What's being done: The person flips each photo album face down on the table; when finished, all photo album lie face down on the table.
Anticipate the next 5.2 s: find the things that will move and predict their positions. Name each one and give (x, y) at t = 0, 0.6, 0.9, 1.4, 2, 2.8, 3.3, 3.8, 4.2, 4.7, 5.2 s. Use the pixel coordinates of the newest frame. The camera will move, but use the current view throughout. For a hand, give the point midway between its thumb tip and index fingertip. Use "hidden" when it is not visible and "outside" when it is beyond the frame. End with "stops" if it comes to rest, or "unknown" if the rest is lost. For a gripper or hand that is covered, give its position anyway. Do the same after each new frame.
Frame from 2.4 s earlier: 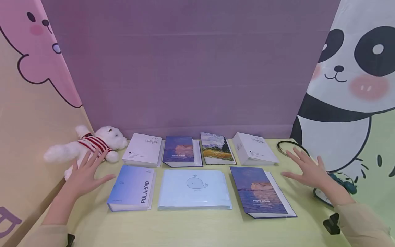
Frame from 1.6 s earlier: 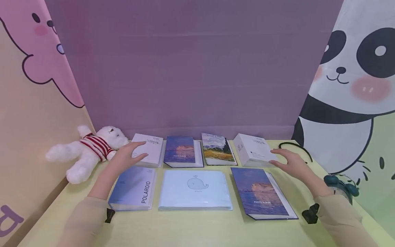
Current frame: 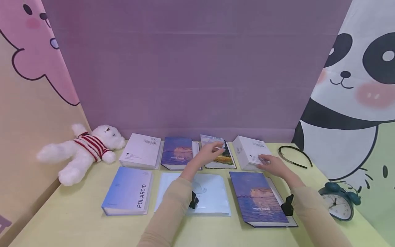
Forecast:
white photo album: (251, 152) (251, 152) (253, 151) (252, 151) (253, 150) (250, 148) (250, 146) (252, 144) (253, 143) (256, 143) (256, 144)
left hand: (231, 146) (250, 155) (253, 160) (252, 163) (249, 158) (249, 155) (251, 151) (252, 149) (256, 154) (258, 158) (258, 162)
right hand: (262, 159) (263, 161) (263, 163) (262, 163) (263, 156) (260, 153) (260, 148) (263, 143) (267, 143) (267, 143) (273, 144)

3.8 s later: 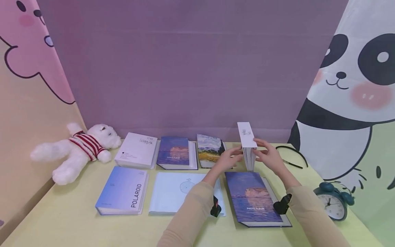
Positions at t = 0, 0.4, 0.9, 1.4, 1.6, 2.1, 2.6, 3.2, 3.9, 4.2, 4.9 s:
white photo album: (248, 144) (249, 143) (252, 143) (252, 145) (252, 146) (251, 153) stops
left hand: (248, 149) (252, 154) (254, 158) (254, 162) (253, 163) (250, 164) (250, 162) (246, 156) (222, 148) (212, 149) (208, 155)
right hand: (259, 143) (263, 143) (263, 143) (269, 144) (272, 145) (276, 156) (273, 157) (268, 147) (234, 146) (227, 150) (220, 156)

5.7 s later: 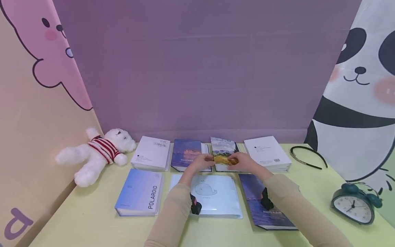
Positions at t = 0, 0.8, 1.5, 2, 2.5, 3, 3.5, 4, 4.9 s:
wheat field painting photo album: (225, 154) (228, 152) (224, 146) (223, 146) (224, 147) (233, 147) (234, 152) (230, 152) (229, 155)
left hand: (222, 158) (224, 154) (224, 147) (222, 145) (225, 146) (235, 149) (237, 157) (229, 159) (228, 162)
right hand: (234, 162) (236, 156) (234, 150) (229, 144) (234, 147) (246, 143) (250, 150) (247, 152) (249, 159)

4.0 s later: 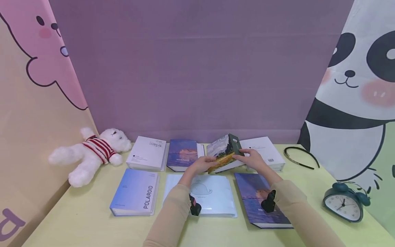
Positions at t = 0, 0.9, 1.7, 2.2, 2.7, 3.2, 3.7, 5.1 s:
left hand: (224, 159) (223, 162) (223, 162) (218, 155) (203, 149) (190, 147) (181, 152) (179, 158)
right hand: (242, 152) (243, 159) (243, 158) (240, 151) (225, 148) (209, 149) (200, 155) (200, 162)

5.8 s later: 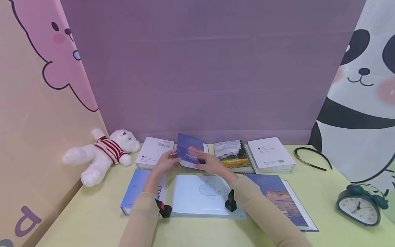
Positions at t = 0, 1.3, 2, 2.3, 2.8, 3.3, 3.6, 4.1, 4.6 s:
small purple sunset photo album: (192, 152) (191, 148) (188, 147) (189, 146) (188, 144) (193, 145) (193, 149) (195, 152) (196, 154)
left hand: (188, 153) (190, 153) (190, 152) (191, 151) (191, 147) (194, 154) (192, 158) (189, 162) (191, 162)
right hand: (204, 160) (199, 153) (193, 143) (191, 142) (196, 140) (203, 142) (206, 145) (213, 150) (214, 155)

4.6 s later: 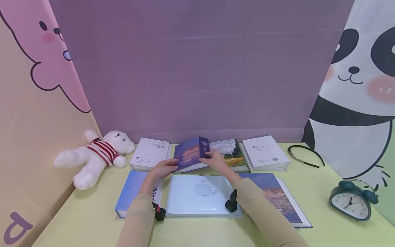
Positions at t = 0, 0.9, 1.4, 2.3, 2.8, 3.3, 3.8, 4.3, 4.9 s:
left hand: (186, 162) (184, 160) (184, 161) (170, 154) (151, 150) (139, 160) (143, 164) (142, 163) (141, 157)
right hand: (210, 155) (209, 160) (208, 160) (197, 154) (183, 154) (173, 158) (170, 164) (169, 168) (167, 163)

